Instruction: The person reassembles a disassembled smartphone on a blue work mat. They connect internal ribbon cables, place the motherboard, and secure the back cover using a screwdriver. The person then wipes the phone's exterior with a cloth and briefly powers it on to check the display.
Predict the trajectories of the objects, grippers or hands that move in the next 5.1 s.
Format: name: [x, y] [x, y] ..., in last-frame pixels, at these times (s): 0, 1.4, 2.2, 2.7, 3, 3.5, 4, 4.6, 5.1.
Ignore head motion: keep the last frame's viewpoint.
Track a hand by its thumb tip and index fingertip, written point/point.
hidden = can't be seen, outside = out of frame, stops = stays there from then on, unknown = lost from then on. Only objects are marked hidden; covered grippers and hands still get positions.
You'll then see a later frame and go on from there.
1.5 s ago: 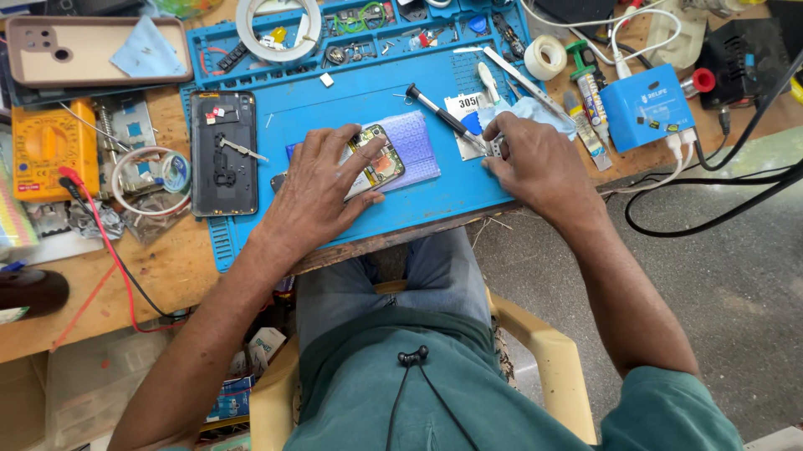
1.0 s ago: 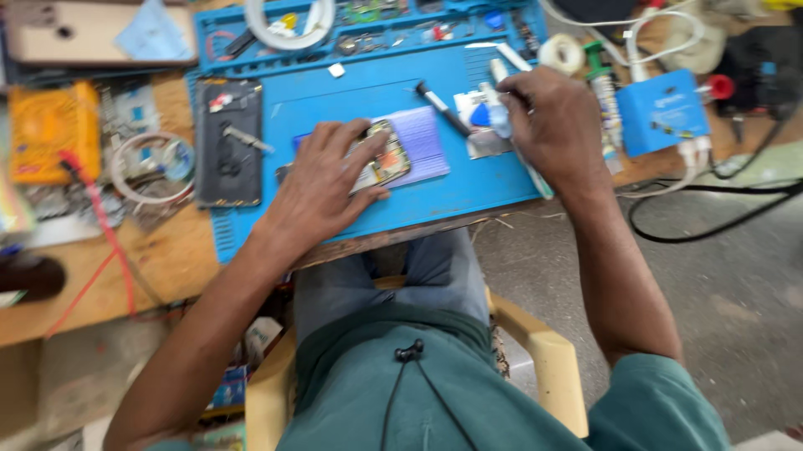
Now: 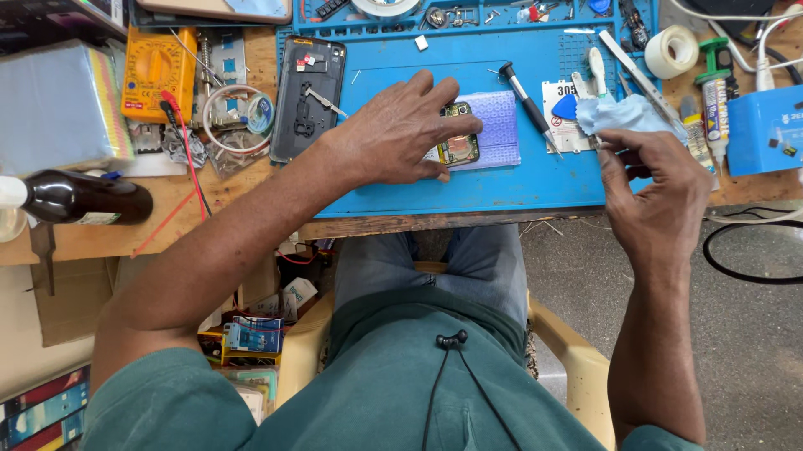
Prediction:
opened smartphone: [445, 138] [438, 139] [430, 139] [433, 143] [423, 152] stops
long metal tweezers: [637, 78] [637, 78] [660, 68] [796, 24] outside outside outside outside [614, 107]
light blue cloth: [624, 116] [624, 116] [624, 116] [624, 116] [682, 83] [686, 102] [654, 80] stops
light blue cloth: hidden hidden hidden hidden outside outside [683, 60] [659, 50] [504, 125]
left hand: [443, 183]/[480, 129] [437, 181]/[465, 132] [434, 179]/[460, 138] [459, 175]/[477, 138] [624, 8]/[637, 10] outside [677, 41]/[690, 32] [683, 12]/[683, 16] [460, 104]/[476, 85]
right hand: [605, 157]/[605, 140] [611, 150]/[617, 136] [672, 114]/[680, 95] [739, 91]/[786, 40] outside outside outside [759, 88]/outside [552, 100]/[569, 105]

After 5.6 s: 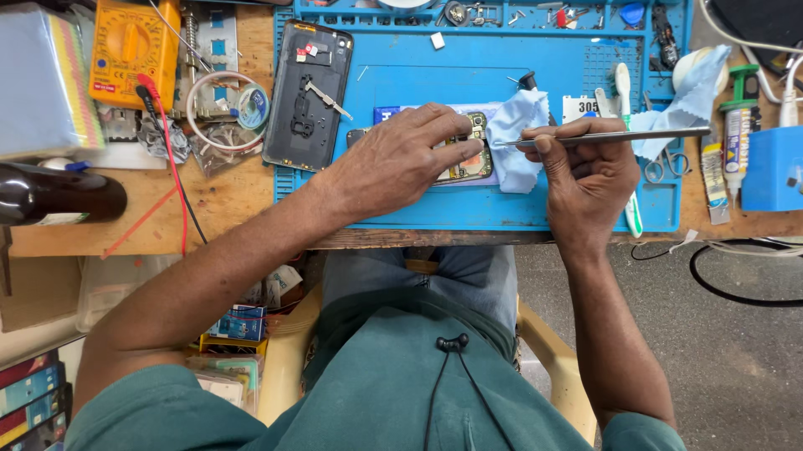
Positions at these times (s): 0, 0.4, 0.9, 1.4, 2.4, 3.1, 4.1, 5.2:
long metal tweezers: [605, 137] [597, 130] [569, 128] [548, 117] [571, 128] [551, 116] [554, 106] [559, 103]
left hand: [442, 160]/[477, 141] [451, 180]/[475, 146] [453, 186]/[480, 146] stops
right hand: [542, 135]/[563, 132] [525, 135]/[546, 128] [509, 135]/[528, 121] [504, 131]/[516, 118] [511, 135]/[532, 123] [501, 132]/[520, 120] [501, 125]/[518, 118] [500, 125]/[519, 111]

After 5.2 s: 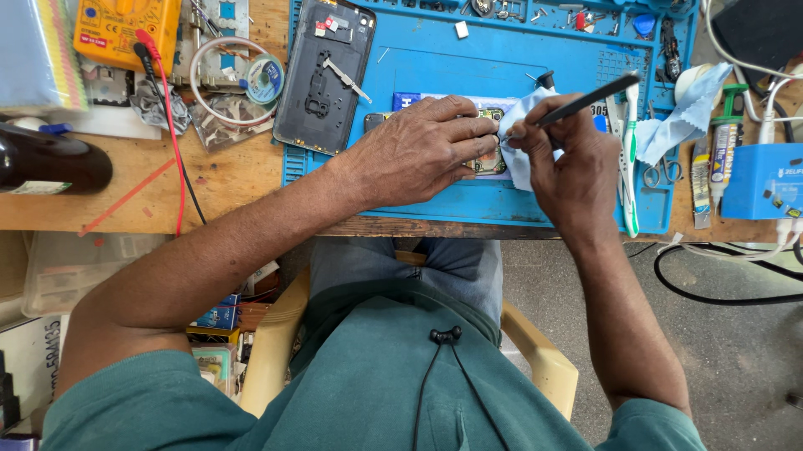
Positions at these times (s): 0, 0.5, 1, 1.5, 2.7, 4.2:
opened smartphone: [457, 143] [456, 143] [455, 144] [457, 143] [436, 98] [457, 91]
long metal tweezers: [577, 105] [571, 97] [574, 122] [670, 121] [640, 136] [695, 129]
left hand: [466, 181]/[494, 143] [466, 179]/[493, 142] [468, 178]/[489, 145] [469, 181]/[489, 144] [367, 80]/[470, 21] [444, 127]/[467, 41]
right hand: [517, 121]/[537, 109] [516, 120]/[532, 110] [519, 124]/[536, 117] [596, 114]/[604, 120] [593, 125]/[604, 120] [657, 119]/[665, 108]

